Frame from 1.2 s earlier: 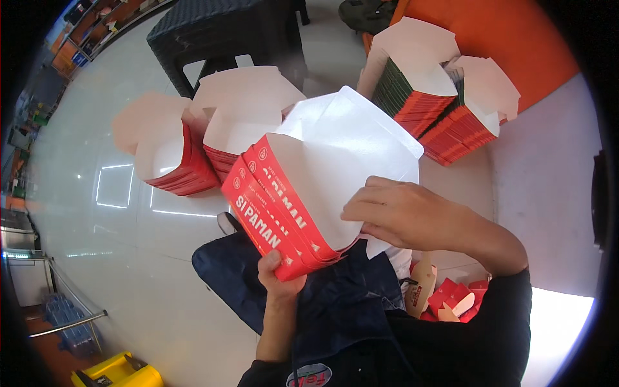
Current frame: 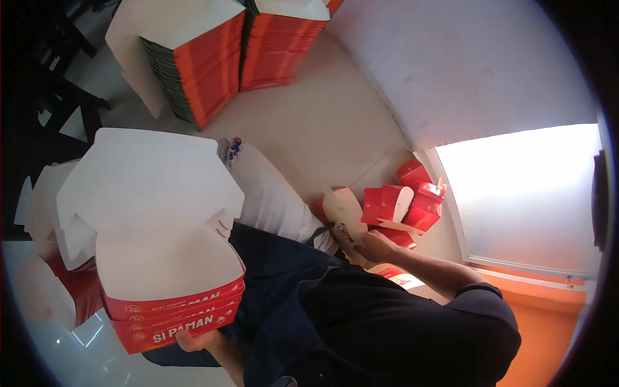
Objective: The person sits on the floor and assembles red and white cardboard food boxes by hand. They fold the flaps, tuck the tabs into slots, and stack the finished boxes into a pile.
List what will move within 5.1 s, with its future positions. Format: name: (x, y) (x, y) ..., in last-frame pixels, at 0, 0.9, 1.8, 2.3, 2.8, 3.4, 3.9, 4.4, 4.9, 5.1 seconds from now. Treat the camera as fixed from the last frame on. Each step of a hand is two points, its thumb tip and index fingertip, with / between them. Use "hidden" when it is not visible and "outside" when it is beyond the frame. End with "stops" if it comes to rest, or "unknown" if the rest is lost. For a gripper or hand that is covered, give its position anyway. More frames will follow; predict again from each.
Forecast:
stack of nested red and white food boxes: (164, 271) (186, 263) (181, 293) (183, 298) (184, 295) (186, 301) stops
red and white food box: (345, 218) (340, 120) (161, 233) (162, 239) (165, 236) (162, 236) (161, 238) (162, 244) (163, 239) (162, 239)
left hand: (207, 305)/(180, 329) (217, 305)/(179, 317) (190, 319)/(175, 275) (189, 324)/(174, 275) (189, 322)/(179, 273) (193, 326)/(179, 276) (194, 328)/(178, 277) (199, 327)/(178, 278) stops
right hand: (353, 245)/(360, 234) (346, 140)/(344, 133) (245, 257)/(223, 252) (239, 272)/(214, 251) (248, 289)/(205, 256) (248, 286)/(195, 242) (237, 277)/(210, 255) (243, 293)/(208, 267) (243, 290)/(208, 263) (238, 290)/(216, 266)

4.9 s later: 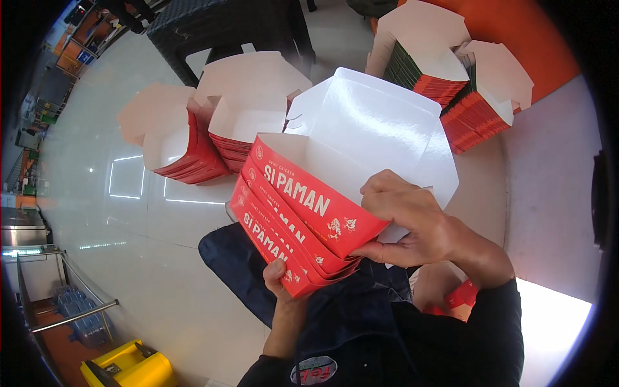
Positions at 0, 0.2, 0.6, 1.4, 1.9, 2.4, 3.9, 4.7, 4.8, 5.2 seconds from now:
stack of nested red and white food boxes: (285, 242) (285, 241) (286, 241) (284, 241) (285, 239) (282, 238) (274, 212) (267, 214) (272, 206) (275, 201)
red and white food box: (334, 177) (334, 176) (331, 178) (331, 186) (329, 184) (319, 183) (296, 186) (286, 185) hidden hidden
red and white food box: (473, 293) (473, 293) (473, 293) (473, 293) (473, 293) (473, 293) (458, 303) (461, 322) (465, 323) (470, 307)
left hand: (274, 267)/(289, 218) (275, 266)/(291, 218) (278, 264)/(293, 218) (258, 265)/(277, 220) (255, 260)/(276, 216) (280, 271)/(285, 225) (280, 270)/(268, 249) (279, 269)/(268, 251) (287, 266)/(273, 256) (292, 256)/(273, 230)
right hand: (358, 260)/(364, 218) (359, 256)/(369, 225) (358, 253)/(365, 230) (390, 233)/(394, 225) (382, 232)/(387, 226) (386, 261)/(372, 248) (451, 299)/(463, 267) (433, 316)/(434, 304) (440, 311)/(442, 302) (457, 312)/(460, 305)

